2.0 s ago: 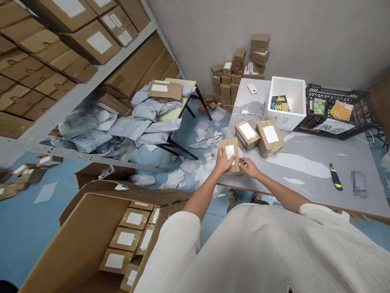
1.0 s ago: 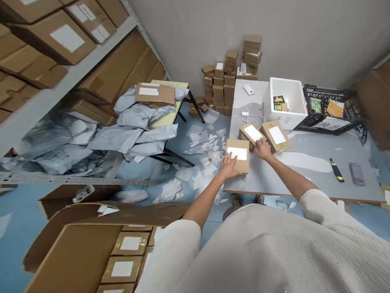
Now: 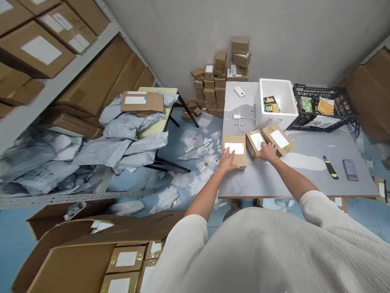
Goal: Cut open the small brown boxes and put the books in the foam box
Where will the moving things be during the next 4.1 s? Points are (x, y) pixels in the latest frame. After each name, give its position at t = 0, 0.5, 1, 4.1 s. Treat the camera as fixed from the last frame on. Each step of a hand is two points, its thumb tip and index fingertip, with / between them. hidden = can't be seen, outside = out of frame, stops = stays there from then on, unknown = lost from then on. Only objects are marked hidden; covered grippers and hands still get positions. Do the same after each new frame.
long brown box with yellow tape: (278, 140) (278, 140) (278, 140) (354, 154)
left hand: (240, 168)/(234, 150) (238, 166)/(235, 151) (238, 165)/(236, 153) (305, 167)/(298, 158)
right hand: (254, 155)/(262, 144) (251, 157)/(260, 146) (252, 161)/(249, 152) (320, 163)/(313, 154)

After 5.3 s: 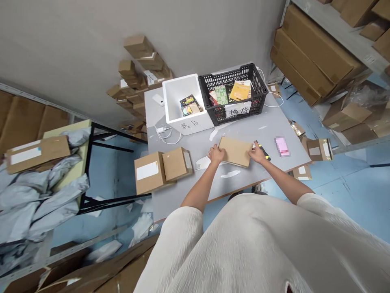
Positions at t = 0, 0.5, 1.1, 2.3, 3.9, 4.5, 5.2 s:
long brown box with yellow tape: (235, 151) (234, 153) (235, 151) (235, 153) (236, 150) (235, 149) (227, 147)
left hand: (223, 149)/(217, 144) (218, 154)/(213, 151) (219, 149)/(211, 147) unknown
right hand: (248, 152)/(253, 142) (243, 146)/(247, 137) (246, 140)/(250, 136) (246, 149)/(247, 140) (251, 143)/(250, 139) (248, 148)/(247, 145) (241, 144)/(239, 141)

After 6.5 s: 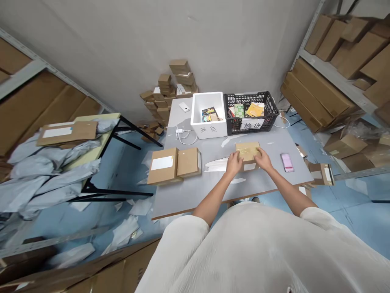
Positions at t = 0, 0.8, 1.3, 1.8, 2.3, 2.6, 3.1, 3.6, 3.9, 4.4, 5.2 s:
long brown box with yellow tape: (248, 155) (236, 153) (230, 157) (240, 159) stops
black and yellow utility knife: (269, 161) (269, 161) (269, 161) (269, 161) (267, 160) (267, 160) (272, 160) (242, 155) (236, 160) stops
left hand: (241, 158)/(240, 151) (238, 155)/(238, 147) (218, 162)/(216, 155) (232, 170)/(235, 162) (236, 169)/(236, 161) (232, 172)/(235, 163) (230, 174)/(234, 164) (234, 177)/(236, 165) stops
right hand: (254, 156)/(255, 148) (247, 153)/(244, 155) (241, 160)/(242, 155) (259, 161)/(257, 159) (269, 167)/(269, 163) (267, 167)/(268, 164) (270, 161)/(269, 159) (244, 158)/(241, 156) (238, 161)/(237, 160) stops

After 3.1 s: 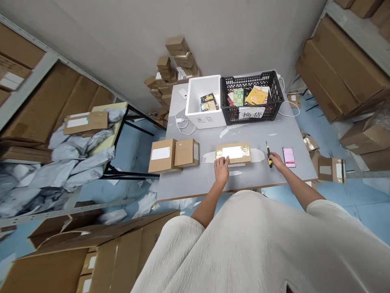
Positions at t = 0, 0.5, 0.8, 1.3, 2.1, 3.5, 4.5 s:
black and yellow utility knife: (269, 156) (227, 153) (219, 158) (218, 158) (220, 158) (265, 154) (257, 152)
left hand: (224, 168)/(229, 157) (228, 171)/(230, 159) (228, 172)/(231, 160) (228, 173)/(231, 162) (228, 173)/(231, 161) (241, 161)/(242, 153) (241, 165)/(242, 156)
right hand: (268, 157)/(268, 154) (236, 153)/(234, 151) (231, 156)/(231, 154) (231, 155)/(231, 154) (232, 155)/(234, 155) (269, 157)/(267, 156) (259, 152)/(257, 153)

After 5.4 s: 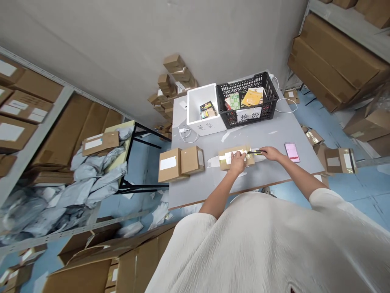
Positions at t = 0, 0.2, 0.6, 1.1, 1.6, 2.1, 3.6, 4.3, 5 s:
black and yellow utility knife: (257, 152) (258, 154) (256, 154) (260, 155) (259, 159) (262, 152) (242, 143) (248, 155) (255, 149)
left hand: (245, 165)/(245, 156) (246, 165)/(246, 156) (246, 166)/(246, 157) (246, 165)/(246, 157) (246, 165)/(246, 156) (241, 152)/(241, 144) (234, 165)/(233, 158) (235, 158)/(234, 149) (241, 169)/(248, 154)
right hand: (260, 154)/(259, 153) (261, 155)/(260, 157) (262, 153)/(259, 152) (263, 157)/(263, 158) (260, 160)/(260, 161) (263, 155)/(262, 154) (244, 147)/(244, 144) (249, 158)/(250, 157) (254, 152)/(255, 154)

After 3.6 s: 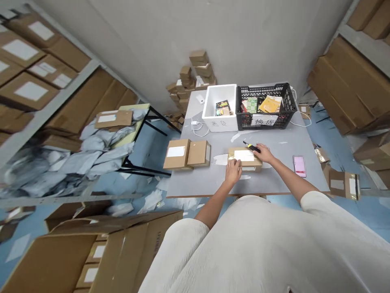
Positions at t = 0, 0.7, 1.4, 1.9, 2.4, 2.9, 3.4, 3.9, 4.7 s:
black and yellow utility knife: (252, 147) (256, 160) (264, 155) (266, 159) (262, 156) (266, 161) (272, 167) (266, 163) (264, 162)
left hand: (241, 167)/(241, 160) (243, 160)/(243, 152) (246, 172)/(256, 159) (245, 169)/(252, 158) (246, 169)/(252, 159) (246, 169)/(252, 159) (247, 168)/(253, 157) (244, 159)/(248, 148) (247, 159)/(249, 149)
right hand: (254, 152)/(253, 148) (257, 164)/(258, 162) (263, 158)/(264, 160) (267, 160)/(268, 163) (266, 157)/(265, 157) (267, 164)/(269, 167) (269, 166)/(272, 169) (267, 165)/(265, 162) (266, 165)/(263, 159)

